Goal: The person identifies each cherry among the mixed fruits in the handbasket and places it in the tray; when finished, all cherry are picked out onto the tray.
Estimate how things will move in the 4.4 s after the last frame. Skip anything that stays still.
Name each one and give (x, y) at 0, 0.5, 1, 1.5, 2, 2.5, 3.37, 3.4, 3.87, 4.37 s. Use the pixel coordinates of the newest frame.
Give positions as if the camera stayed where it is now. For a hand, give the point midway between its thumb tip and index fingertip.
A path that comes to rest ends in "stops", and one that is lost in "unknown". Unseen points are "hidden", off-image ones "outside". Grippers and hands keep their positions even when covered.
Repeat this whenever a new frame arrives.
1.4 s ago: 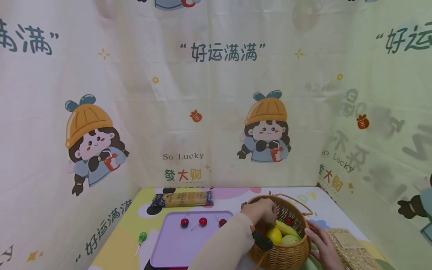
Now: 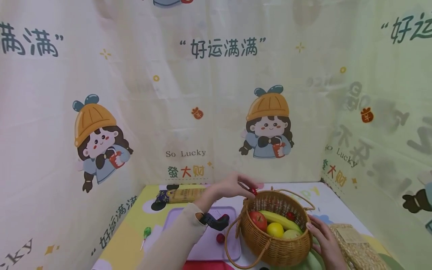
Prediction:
red cherry: (254, 191) (234, 193) (205, 215) (203, 232) (204, 239) stops
left hand: (258, 196) (236, 196) (207, 216) (205, 235) (206, 243) (207, 245) (233, 215) (237, 214) (280, 215) (291, 215)

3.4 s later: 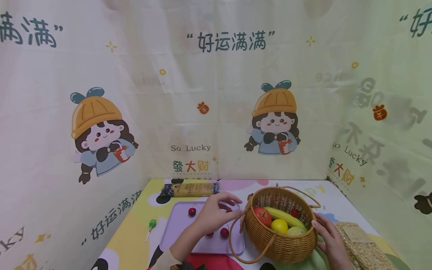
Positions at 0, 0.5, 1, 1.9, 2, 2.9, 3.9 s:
red cherry: (295, 213) (295, 213) (295, 213) hidden hidden (291, 213) (245, 207)
left hand: (242, 210) (285, 212) (297, 212) (302, 218) (300, 219) (295, 220) (249, 209)

